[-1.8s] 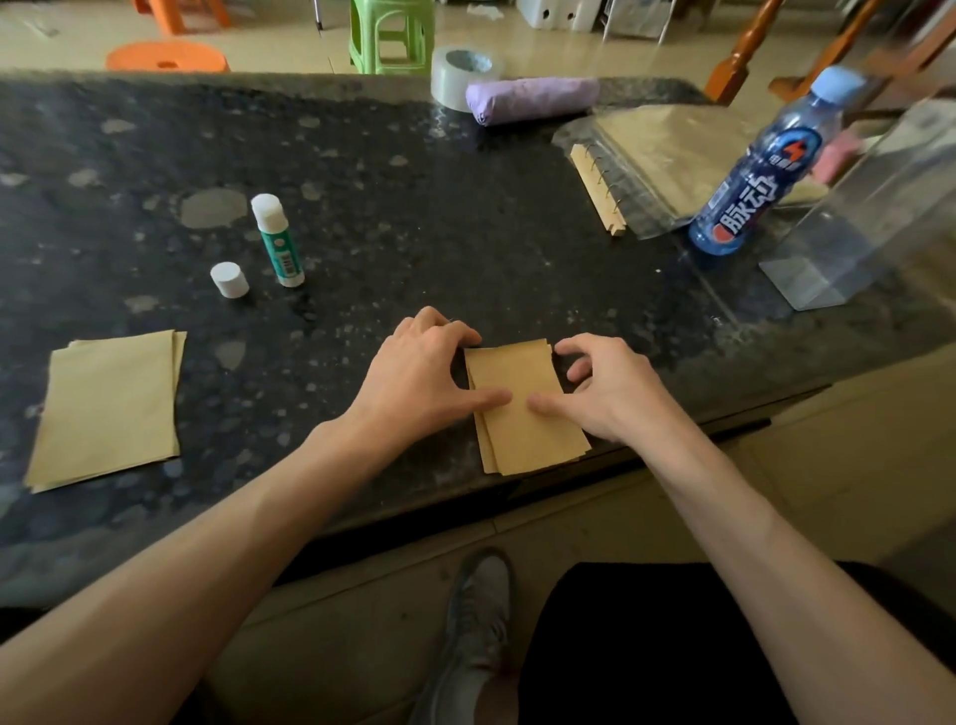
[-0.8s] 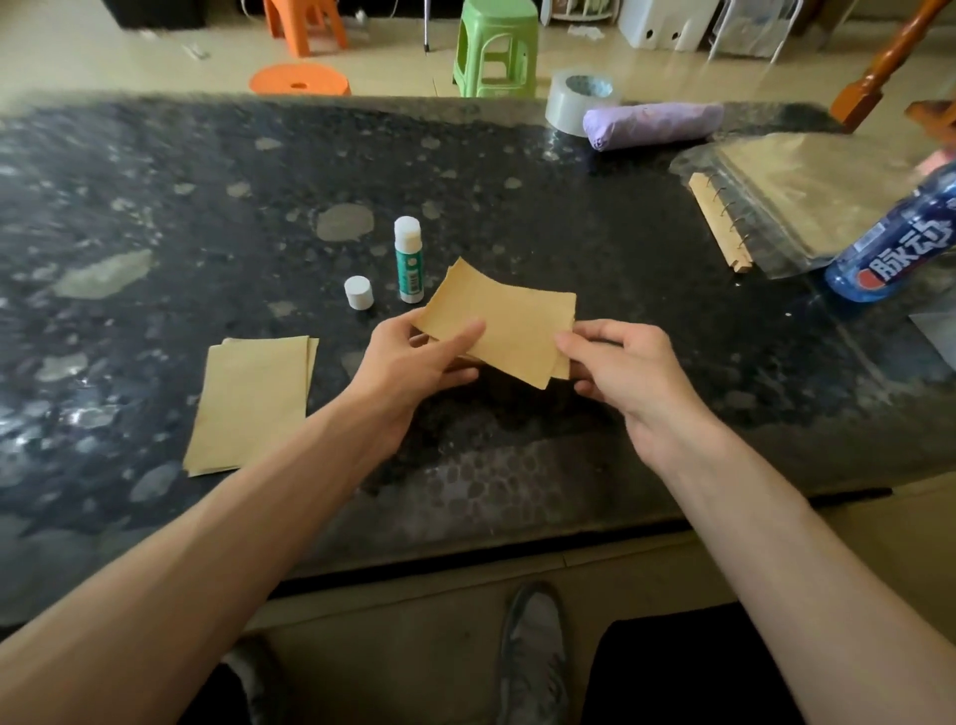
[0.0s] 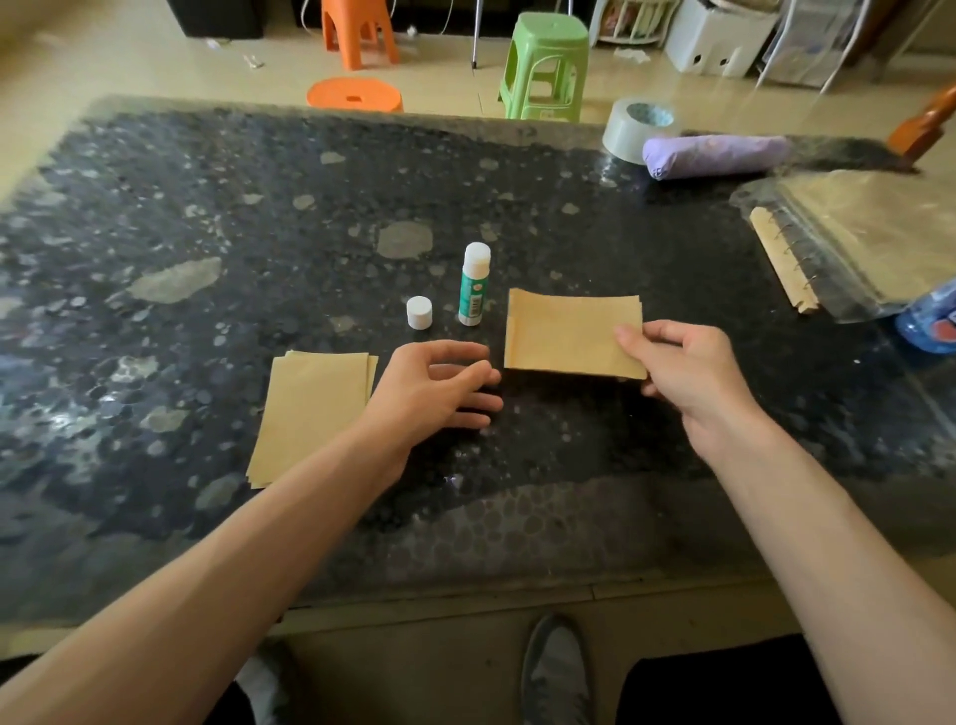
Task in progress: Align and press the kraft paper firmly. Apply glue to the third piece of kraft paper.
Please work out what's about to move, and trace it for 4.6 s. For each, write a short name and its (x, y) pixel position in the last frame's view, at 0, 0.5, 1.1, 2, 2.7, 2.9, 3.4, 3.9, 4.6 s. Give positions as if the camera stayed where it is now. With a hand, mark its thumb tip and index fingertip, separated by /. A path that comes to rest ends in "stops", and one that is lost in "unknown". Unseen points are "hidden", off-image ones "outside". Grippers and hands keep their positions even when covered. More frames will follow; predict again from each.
stack of kraft paper: (575, 333) (597, 305) (570, 304) stops
kraft paper sheet: (311, 414) (311, 414) (315, 412) (311, 406) (469, 389) (511, 409) (509, 416) stops
green and white glue stick: (474, 284) (474, 284) (474, 284) (474, 284) (474, 284) (474, 284) (474, 284) (474, 284) (518, 295)
left hand: (486, 363)/(485, 352) (419, 341)/(420, 312) (338, 424)/(332, 342) (312, 347)/(319, 345) (399, 376)/(391, 341) (429, 411)/(426, 367) (462, 453)/(452, 388) (463, 451)/(453, 382) (461, 453)/(447, 378)
right hand: (618, 326)/(621, 336) (630, 293)/(666, 274) (569, 328)/(575, 300) (390, 424)/(402, 390) (507, 366)/(507, 358) (535, 378)/(542, 360) (517, 388)/(544, 330) (493, 311)/(502, 289) (505, 291)/(517, 284)

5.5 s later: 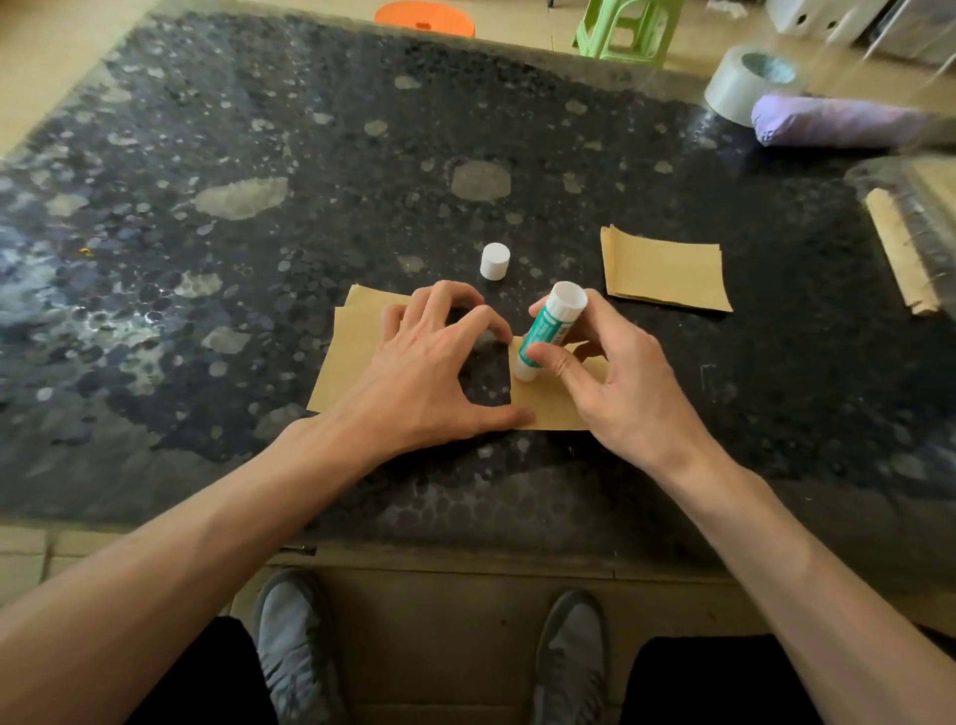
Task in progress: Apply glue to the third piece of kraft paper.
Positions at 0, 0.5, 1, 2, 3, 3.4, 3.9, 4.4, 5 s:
green and white glue stick: (548, 329) (536, 338) (533, 335) (533, 314) (532, 299) (570, 291) (548, 347) (541, 345) (538, 339)
left hand: (531, 417)/(509, 339) (533, 415)/(510, 341) (532, 416)/(510, 342) (532, 417)/(506, 330) (535, 415)/(500, 312) (533, 419)/(503, 314) stops
right hand: (526, 345)/(538, 316) (519, 363)/(529, 332) (525, 355)/(529, 325) (517, 334)/(532, 301) (522, 318)/(533, 292) (550, 309)/(564, 266) (526, 370)/(534, 330) (528, 367)/(529, 326) (528, 359)/(531, 322)

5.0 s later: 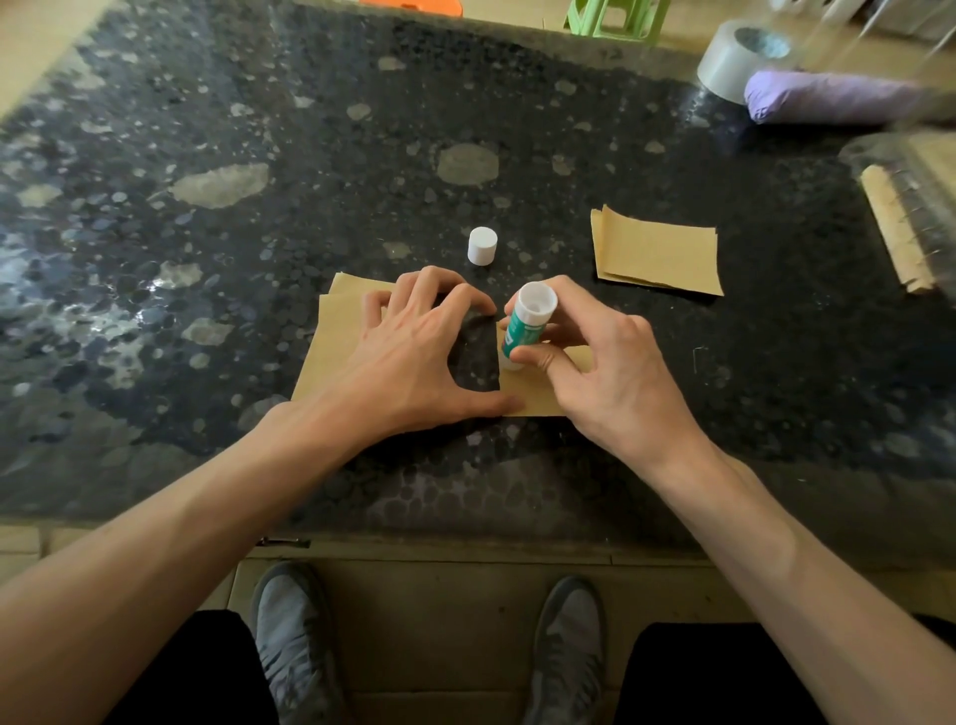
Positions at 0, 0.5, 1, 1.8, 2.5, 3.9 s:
kraft paper sheet: (544, 383) (543, 378) (540, 375) (562, 368) (560, 374) (553, 389)
green and white glue stick: (526, 323) (522, 310) (523, 297) (562, 261) (542, 310) (537, 337)
left hand: (522, 399)/(489, 306) (523, 401)/(492, 309) (523, 401)/(492, 311) (523, 402)/(492, 311) (526, 402)/(506, 321) (526, 405)/(506, 319)
right hand: (516, 344)/(519, 306) (503, 333)/(519, 294) (515, 318)/(520, 285) (545, 279)/(557, 245) (529, 335)/(533, 279) (520, 362)/(529, 318)

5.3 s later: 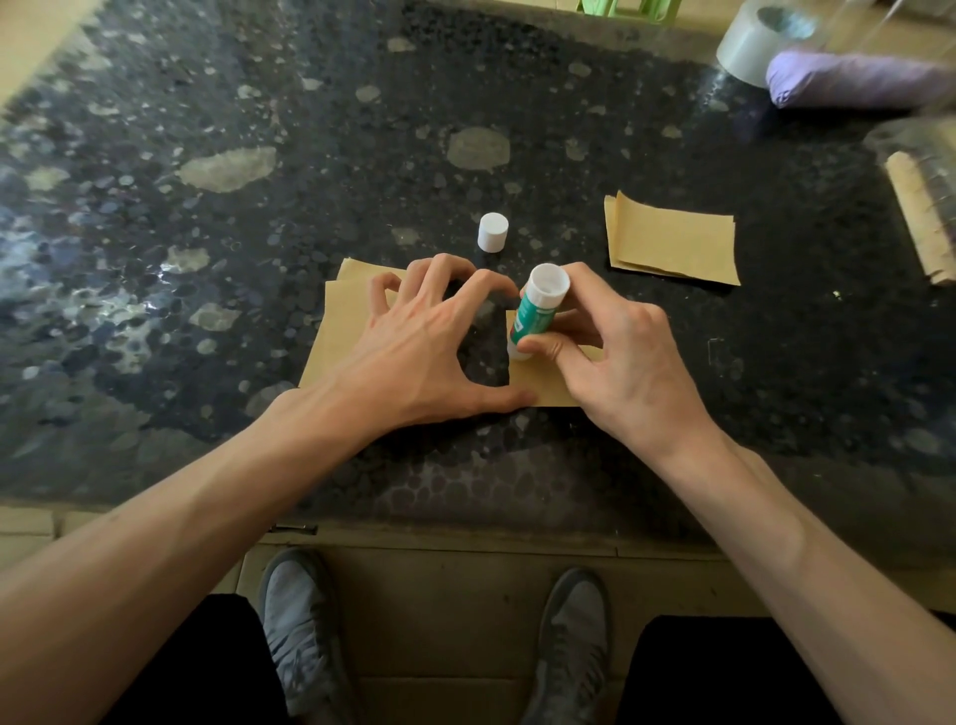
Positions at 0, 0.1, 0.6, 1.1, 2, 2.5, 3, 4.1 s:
kraft paper sheet: (551, 371) (551, 370) (551, 367) (553, 366) (564, 364) (571, 362) (574, 362) (572, 375)
green and white glue stick: (535, 309) (536, 309) (531, 295) (527, 276) (543, 272) (552, 274) (557, 283) (556, 319)
left hand: (534, 394)/(512, 289) (534, 394)/(511, 291) (536, 394)/(502, 279) (537, 392)/(499, 277) (537, 399)/(513, 309) stops
right hand: (520, 333)/(535, 290) (530, 331)/(535, 290) (519, 320)/(531, 276) (500, 303)/(530, 256) (536, 295)/(538, 253) (532, 299)/(552, 265) (524, 315)/(562, 278) (551, 349)/(535, 306)

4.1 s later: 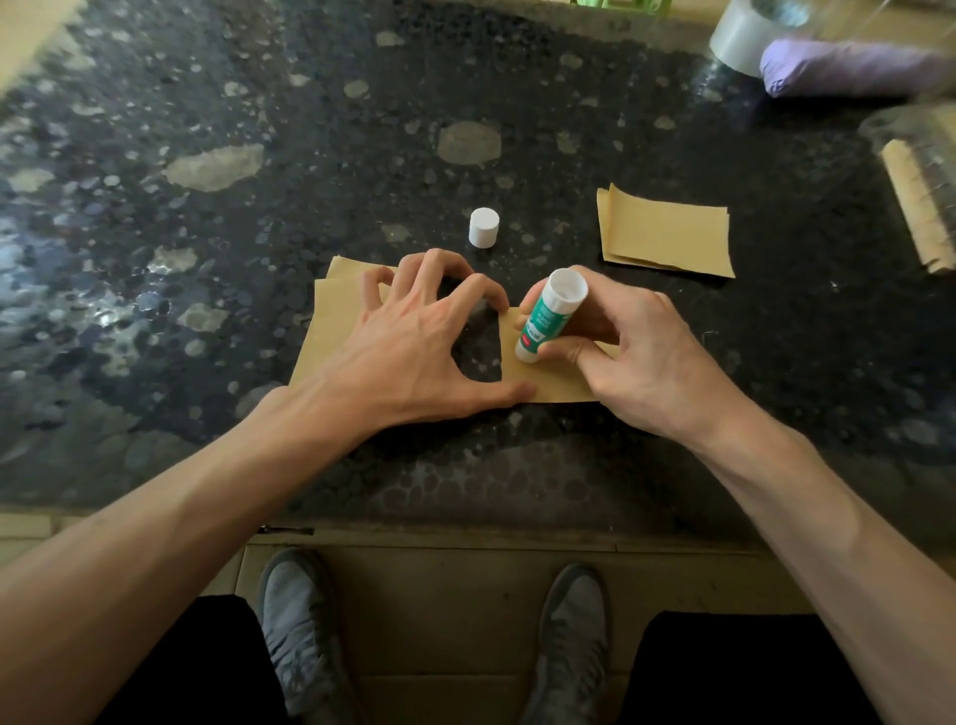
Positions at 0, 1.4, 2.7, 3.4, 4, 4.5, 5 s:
green and white glue stick: (548, 314) (552, 287) (578, 320) (577, 316) (577, 294) (576, 281) (575, 277)
right hand: (543, 344)/(526, 301) (522, 318)/(557, 285) (560, 353)/(573, 307) (558, 343)/(566, 298) (557, 319)/(572, 276) (555, 304)/(570, 266) (555, 300)/(566, 258)

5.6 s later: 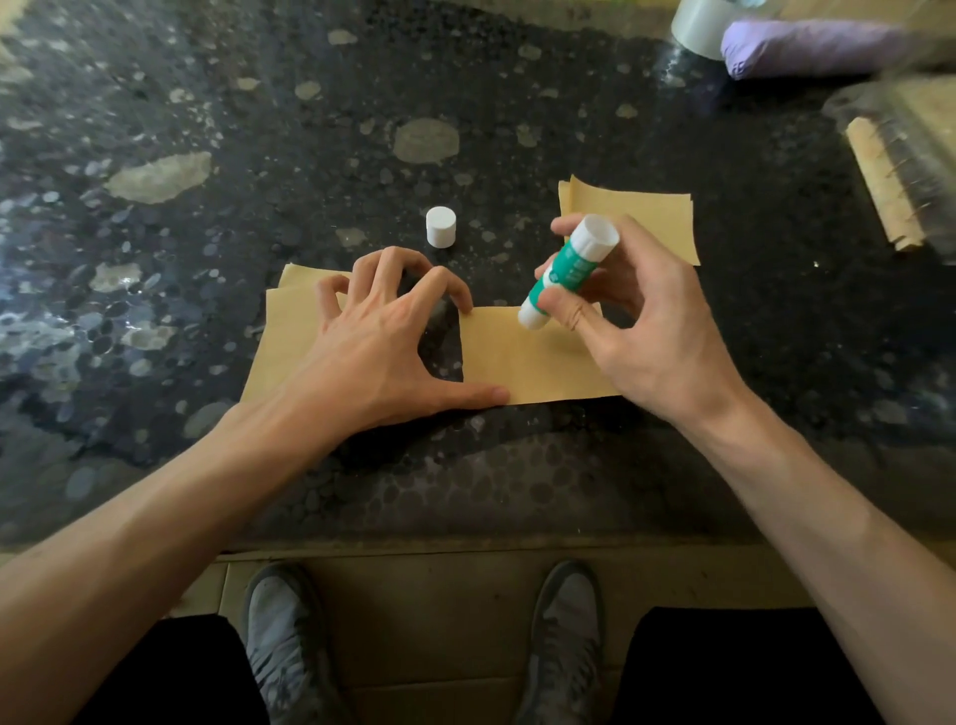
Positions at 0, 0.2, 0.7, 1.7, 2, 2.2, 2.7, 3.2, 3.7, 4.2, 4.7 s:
green and white glue stick: (568, 271) (554, 305) (550, 312) (552, 301) (550, 293) (549, 288) (546, 274) (550, 279) (567, 302) (555, 308) (551, 310)
right hand: (543, 291)/(561, 235) (533, 332)/(544, 281) (535, 342)/(527, 289) (530, 331)/(548, 285) (525, 323)/(554, 281) (526, 319)/(551, 277) (523, 302)/(547, 263) (534, 295)/(545, 256) (549, 325)/(555, 269) (538, 338)/(547, 289) (516, 341)/(563, 301)

